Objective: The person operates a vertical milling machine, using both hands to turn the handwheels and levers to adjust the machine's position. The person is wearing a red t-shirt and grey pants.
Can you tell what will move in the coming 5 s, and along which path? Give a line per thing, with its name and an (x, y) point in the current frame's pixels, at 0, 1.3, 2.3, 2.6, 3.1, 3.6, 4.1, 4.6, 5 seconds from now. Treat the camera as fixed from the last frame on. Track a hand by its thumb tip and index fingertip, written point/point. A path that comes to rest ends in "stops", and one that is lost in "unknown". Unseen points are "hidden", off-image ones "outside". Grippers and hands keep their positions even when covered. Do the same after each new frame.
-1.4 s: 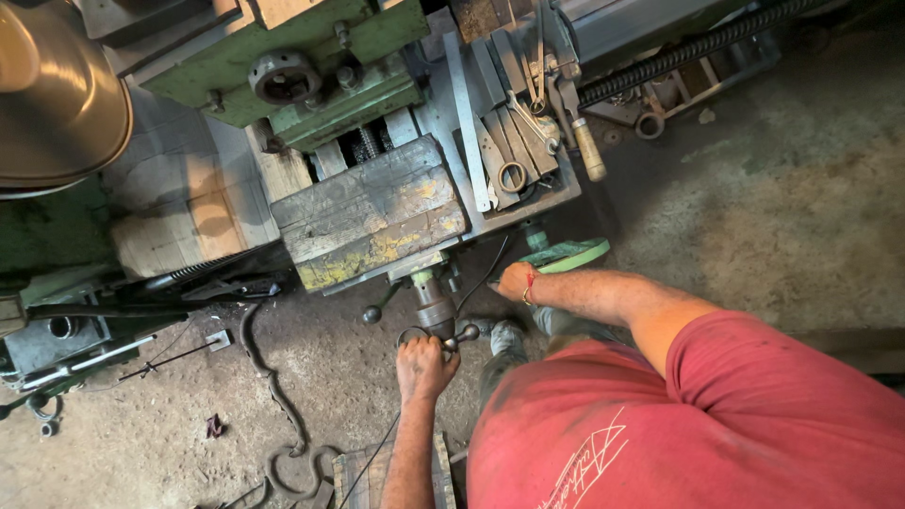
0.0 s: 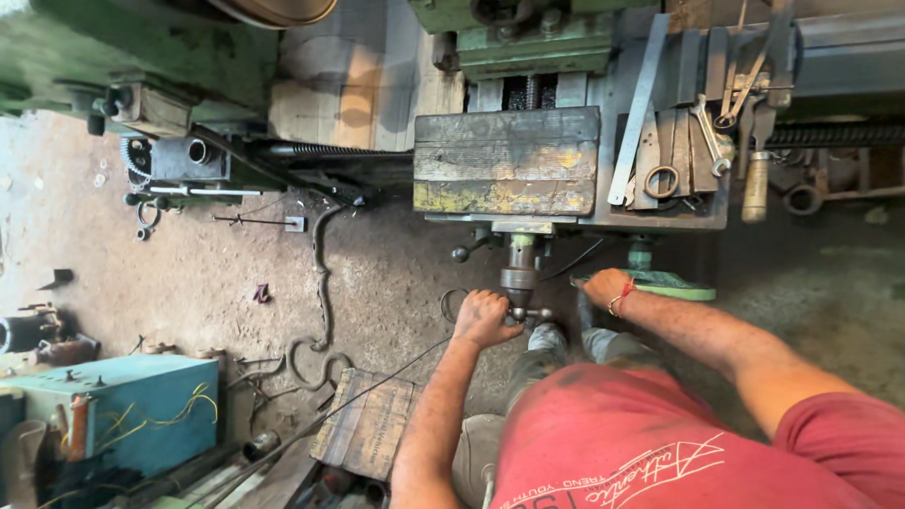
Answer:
left hand: (520, 327)/(501, 315) (532, 316)/(508, 306) (515, 308)/(509, 300) (521, 306)/(510, 299) (520, 306)/(509, 299) (518, 305)/(509, 299) (512, 309)/(507, 298) (565, 311)/(493, 290) (553, 316)/(497, 287)
right hand: (584, 286)/(572, 278) (591, 285)/(578, 277) (594, 287)/(583, 280) (594, 287)/(586, 283) (594, 287)/(578, 279) (593, 287)/(582, 280) (595, 283)/(580, 275) (579, 287)/(571, 281) (580, 289)/(591, 287)

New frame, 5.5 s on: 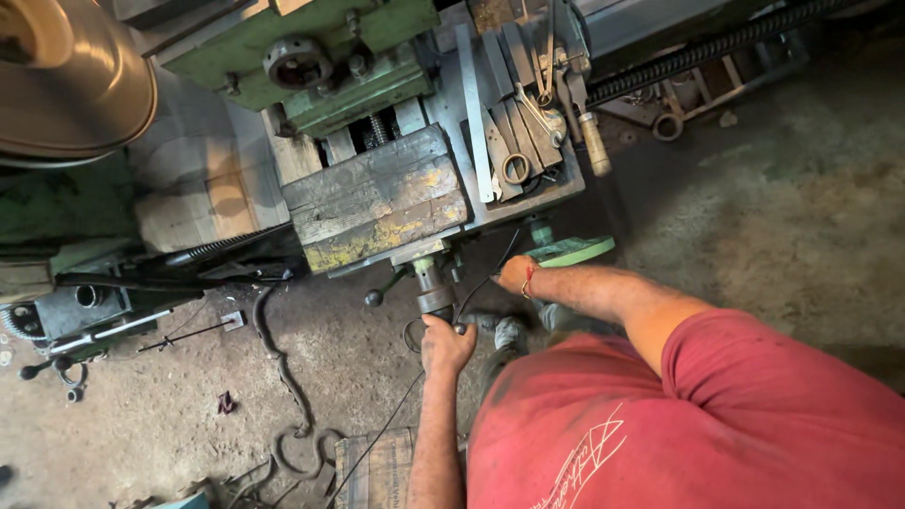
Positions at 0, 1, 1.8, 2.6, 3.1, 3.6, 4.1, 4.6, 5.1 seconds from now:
left hand: (471, 324)/(427, 319) (466, 328)/(435, 323) (464, 332)/(437, 321) (460, 339)/(440, 319) (455, 335)/(443, 333) (452, 338)/(446, 333) stops

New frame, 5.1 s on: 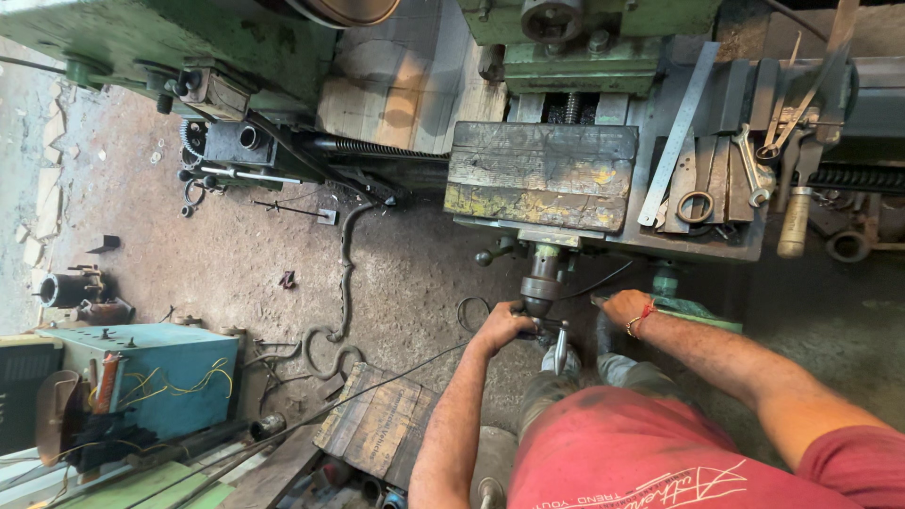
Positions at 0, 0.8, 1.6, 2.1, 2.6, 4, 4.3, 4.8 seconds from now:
left hand: (533, 325)/(535, 316) (527, 327)/(531, 320) (528, 306)/(536, 313) (555, 315)/(567, 333) (554, 314)/(584, 335) (592, 349)/(526, 305) (580, 353)/(523, 309) (573, 353)/(524, 307)
right hand: (607, 305)/(590, 294) (606, 307)/(594, 300) (603, 308)/(602, 304) (604, 308)/(599, 303) (610, 309)/(598, 300) (608, 307)/(613, 307) (611, 304)/(595, 294) (608, 301)/(598, 294)

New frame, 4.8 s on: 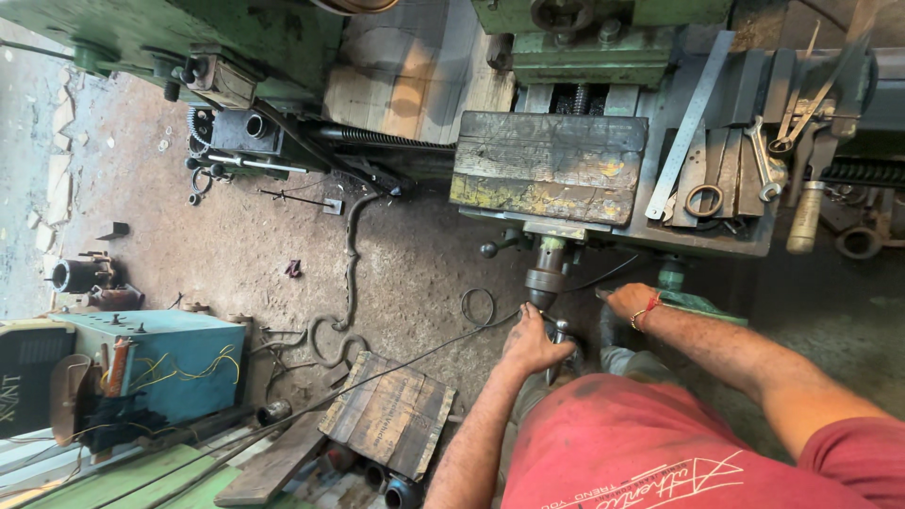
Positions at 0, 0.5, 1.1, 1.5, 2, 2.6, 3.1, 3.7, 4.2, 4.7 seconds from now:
steel ball crank handle: (552, 325) (549, 328) (545, 327) (537, 323) (531, 323) (520, 316) (517, 313) (546, 282) (559, 284) (563, 285)
left hand: (569, 347)/(522, 301) (561, 346)/(525, 302) (553, 345)/(543, 315) (544, 343)/(542, 316) (534, 343)/(547, 318) (537, 325)/(525, 313) (526, 312)/(520, 313) (539, 281)/(542, 287) (551, 286)/(551, 285) (558, 295)/(551, 285)
right hand: (608, 297)/(598, 290) (610, 297)/(595, 286) (609, 296)/(599, 289) (609, 295)/(597, 285) (611, 296)/(601, 287) (582, 319)/(575, 301) (578, 307)/(576, 290) (616, 272)/(632, 266) (629, 279)/(630, 268) (629, 277)/(619, 264)

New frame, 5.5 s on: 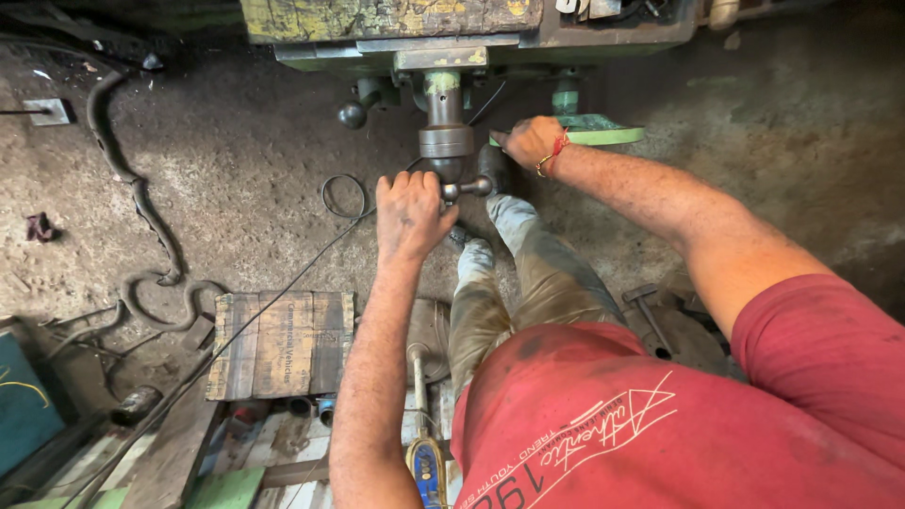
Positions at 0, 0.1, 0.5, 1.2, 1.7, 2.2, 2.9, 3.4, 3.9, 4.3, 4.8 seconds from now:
left hand: (452, 209)/(431, 193) (453, 209)/(431, 193) (456, 209)/(432, 194) (459, 208)/(434, 191) (459, 206)/(432, 195) (453, 208)/(432, 188) (442, 201)/(431, 187) (442, 198)/(433, 185) stops

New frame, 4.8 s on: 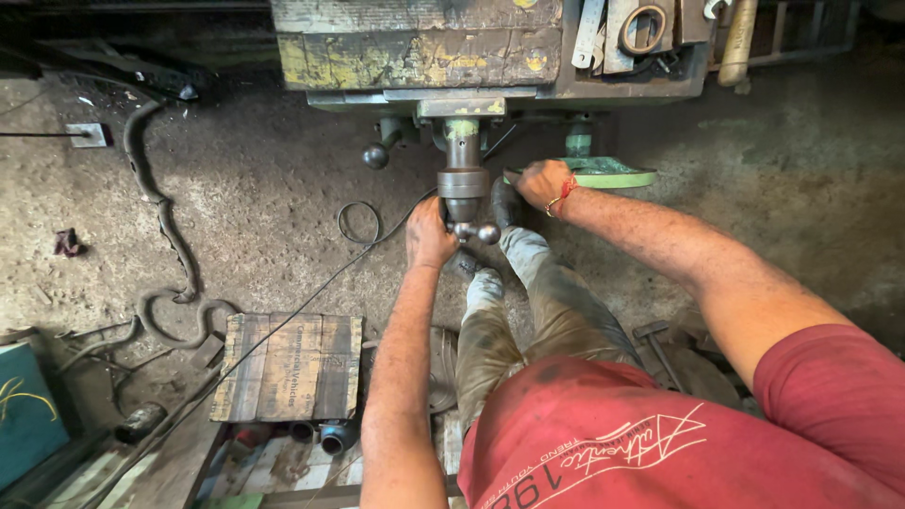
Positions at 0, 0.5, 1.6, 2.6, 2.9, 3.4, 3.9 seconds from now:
left hand: (457, 217)/(448, 204) (462, 214)/(447, 200) (483, 230)/(449, 230) (473, 237)/(462, 223) (475, 235)/(469, 230) (469, 232)/(439, 222) (489, 217)/(439, 214)
right hand: (521, 179)/(508, 170) (517, 180)/(507, 171) (507, 182)/(500, 174) (510, 187)/(510, 183) (511, 185)/(513, 181) (504, 188)/(510, 189) (503, 187)/(512, 187)

